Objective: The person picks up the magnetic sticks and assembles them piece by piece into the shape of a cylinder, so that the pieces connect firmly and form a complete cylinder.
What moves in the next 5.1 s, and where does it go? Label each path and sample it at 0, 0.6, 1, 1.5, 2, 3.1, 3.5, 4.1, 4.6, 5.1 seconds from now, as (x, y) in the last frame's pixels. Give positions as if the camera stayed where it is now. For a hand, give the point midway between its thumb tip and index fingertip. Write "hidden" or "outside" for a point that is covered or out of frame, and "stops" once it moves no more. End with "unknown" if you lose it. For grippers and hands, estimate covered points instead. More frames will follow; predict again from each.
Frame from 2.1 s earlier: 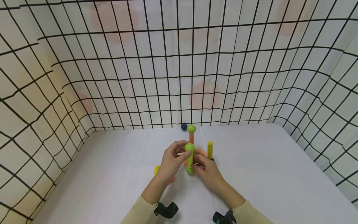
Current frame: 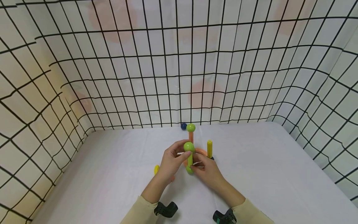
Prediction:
left hand: (193, 146) (193, 146) (192, 146) (194, 147) (194, 147) (187, 148) (175, 152) (176, 166) (177, 170) (176, 171)
right hand: (192, 162) (192, 162) (192, 162) (192, 162) (192, 162) (207, 148) (220, 140) (212, 150) (211, 155) (211, 155)

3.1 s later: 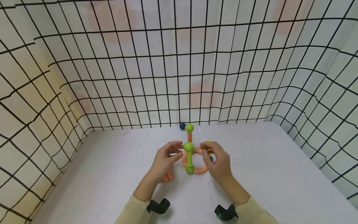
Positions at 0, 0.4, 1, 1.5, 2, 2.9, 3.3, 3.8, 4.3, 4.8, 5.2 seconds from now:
curved orange magnetic stick: (171, 175) (171, 175) (171, 175) (169, 171) (169, 171) (170, 168) (171, 167) (170, 162) (172, 147) (175, 139) (177, 134)
left hand: (186, 148) (174, 152) (175, 166) (176, 170) (175, 170) (173, 163) (175, 164) (175, 158) (176, 144) (177, 134) (178, 129)
right hand: (205, 147) (218, 140) (210, 150) (209, 155) stops

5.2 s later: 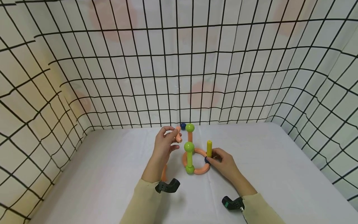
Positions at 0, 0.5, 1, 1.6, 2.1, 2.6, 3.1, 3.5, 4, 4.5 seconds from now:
left hand: (179, 129) (180, 131) (180, 131) (182, 133) stops
right hand: (210, 155) (215, 143) (201, 135) (192, 145) (191, 147) (201, 133) (194, 123) (190, 126) (190, 127) (194, 124)

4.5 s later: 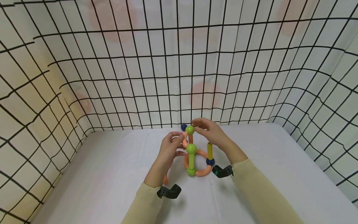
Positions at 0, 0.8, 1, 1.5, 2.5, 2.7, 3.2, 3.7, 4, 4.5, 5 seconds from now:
green magnetic ball: (191, 149) (191, 149) (191, 149) (190, 148) (186, 145) (184, 142) (182, 138) (184, 136) stops
curved orange magnetic stick: (185, 139) (184, 139) (184, 139) (183, 139) (183, 134) (185, 132) (189, 130) (195, 130) stops
left hand: (186, 134) (177, 146) (178, 151) (193, 164) (190, 165) (187, 163) (181, 158) (182, 158) (183, 157) (183, 157) (182, 153)
right hand: (196, 125) (215, 148) (212, 154) (211, 158) (209, 161) (207, 164) (201, 170) (199, 172) (198, 172) (197, 172) (209, 153)

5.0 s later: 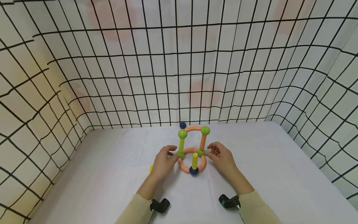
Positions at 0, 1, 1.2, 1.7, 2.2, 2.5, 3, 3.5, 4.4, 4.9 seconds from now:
green magnetic ball: (182, 134) (181, 133) (181, 133) (181, 133) (181, 133) (182, 133) (191, 131) stops
magnetic stick ring assembly with uprights: (192, 153) (192, 152) (192, 152) (192, 153) (192, 153) (193, 152) (200, 151) stops
curved orange magnetic stick: (194, 128) (193, 128) (193, 129) (192, 129) (193, 129) (193, 128) (202, 126) stops
left hand: (181, 151) (185, 148) (185, 147) (185, 147) (183, 147) (180, 146) (180, 137) (183, 126) (187, 125) (187, 128)

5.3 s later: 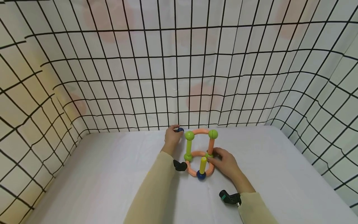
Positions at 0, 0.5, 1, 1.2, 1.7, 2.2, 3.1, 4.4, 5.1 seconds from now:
dark blue magnetic ball: (180, 130) (172, 125) (170, 132) (177, 138) (191, 151) (195, 155) stops
left hand: (183, 129) (177, 123) (174, 130) (181, 137) (194, 150) (198, 154) (197, 153) (163, 166) (163, 175)

